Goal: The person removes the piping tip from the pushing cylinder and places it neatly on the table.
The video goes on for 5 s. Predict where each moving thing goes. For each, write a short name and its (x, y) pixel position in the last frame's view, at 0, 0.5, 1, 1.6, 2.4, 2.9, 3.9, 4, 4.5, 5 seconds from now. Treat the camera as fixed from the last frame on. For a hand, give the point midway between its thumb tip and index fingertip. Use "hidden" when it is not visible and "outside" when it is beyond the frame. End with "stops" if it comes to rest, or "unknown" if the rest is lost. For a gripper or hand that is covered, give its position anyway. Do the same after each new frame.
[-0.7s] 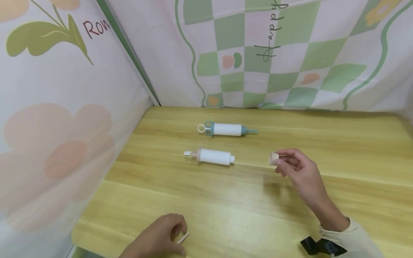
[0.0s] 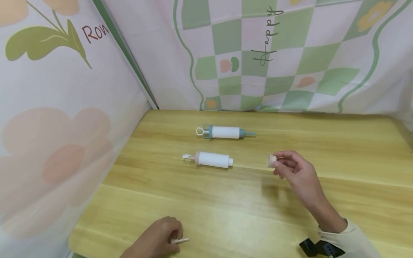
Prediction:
pink screw-on ring cap: (272, 161) (272, 161) (278, 162) (286, 164) (299, 166) (301, 168) (297, 171) stops
thin pink piping tip: (180, 241) (184, 232) (207, 204) (233, 179) (274, 166) (281, 170) (274, 173) stops
left hand: (189, 245) (191, 233) (216, 205) (243, 181) (277, 167) (281, 169) (266, 140) (254, 134) (216, 123) (210, 128)
right hand: (283, 160) (283, 160) (289, 160) (295, 163) (306, 165) (307, 168) (300, 152) (295, 148) (268, 135) (261, 131)

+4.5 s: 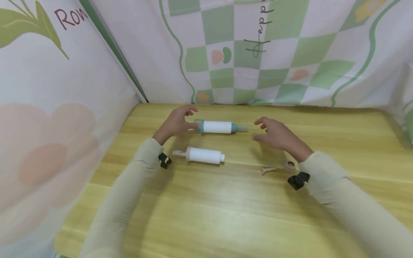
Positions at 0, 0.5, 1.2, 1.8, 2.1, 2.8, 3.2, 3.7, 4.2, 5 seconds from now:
white and teal pushing cylinder: (215, 127) (215, 127) (218, 120) (217, 121) (218, 115) (226, 122) (236, 130) (236, 157) (245, 171) (243, 169)
teal screw-on ring cap: (235, 128) (235, 128) (236, 129) (236, 130) (240, 125) (254, 128) (261, 134) (266, 150) (266, 156) (266, 159)
thin teal piping tip: (243, 129) (243, 129) (244, 129) (244, 128) (249, 125) (266, 128) (275, 135) (281, 151) (282, 158) (282, 161)
left hand: (208, 119) (202, 123) (210, 129) (211, 129) (213, 125) (218, 129) (219, 135) (221, 148) (225, 152) (226, 157)
right hand: (262, 130) (254, 126) (246, 130) (246, 130) (249, 125) (264, 126) (271, 133) (276, 149) (277, 155) (275, 156)

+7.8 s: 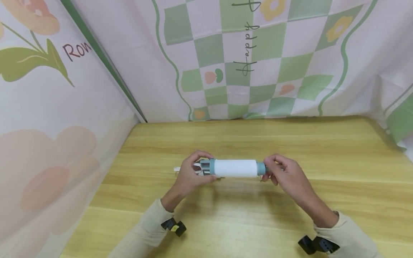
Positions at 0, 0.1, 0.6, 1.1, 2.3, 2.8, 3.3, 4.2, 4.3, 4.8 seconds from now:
white and teal pushing cylinder: (232, 168) (232, 168) (231, 168) (232, 167) (229, 164) (229, 165) (225, 162) (221, 151) (221, 149) (214, 139)
teal screw-on ring cap: (261, 168) (261, 169) (260, 168) (262, 167) (259, 162) (258, 165) (262, 160) (268, 157) stops
left hand: (223, 167) (223, 168) (222, 167) (223, 166) (221, 164) (220, 165) (216, 162) (213, 150) (213, 149) (209, 140)
right hand: (272, 162) (272, 163) (269, 166) (273, 158) (272, 157) (268, 161) (271, 159) (278, 157) stops

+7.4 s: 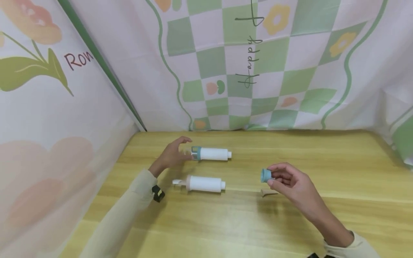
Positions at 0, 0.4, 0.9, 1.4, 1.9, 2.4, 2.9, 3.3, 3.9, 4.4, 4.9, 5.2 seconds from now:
teal screw-on ring cap: (266, 176) (263, 177) (262, 183) (255, 187) (253, 192) (244, 186) (245, 189) stops
thin teal piping tip: hidden (274, 182) (272, 188) (266, 190) (264, 194) (255, 189) (255, 189) (254, 190) (241, 190) stops
left hand: (201, 149) (206, 152) (229, 173) (252, 187) (260, 193) (253, 188) (253, 189) (254, 192) (253, 190) stops
right hand: (278, 175) (274, 177) (272, 184) (266, 187) (264, 190) (270, 187) (269, 190) (267, 191) (261, 191) (260, 185) (255, 186) (254, 187)

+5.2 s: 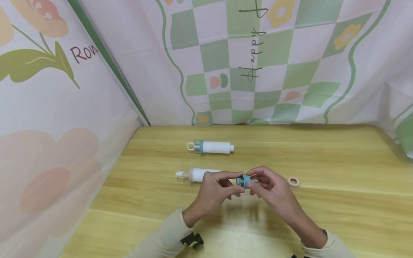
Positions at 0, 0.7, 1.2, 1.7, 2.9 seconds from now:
teal screw-on ring cap: (247, 181) (256, 177) (269, 168) (285, 155) (287, 153)
thin teal piping tip: (241, 181) (244, 177) (249, 167) (261, 149) (271, 151)
left hand: (253, 181) (250, 176) (251, 168) (265, 153) (274, 154)
right hand: (256, 178) (267, 174) (280, 165) (293, 153) (295, 151)

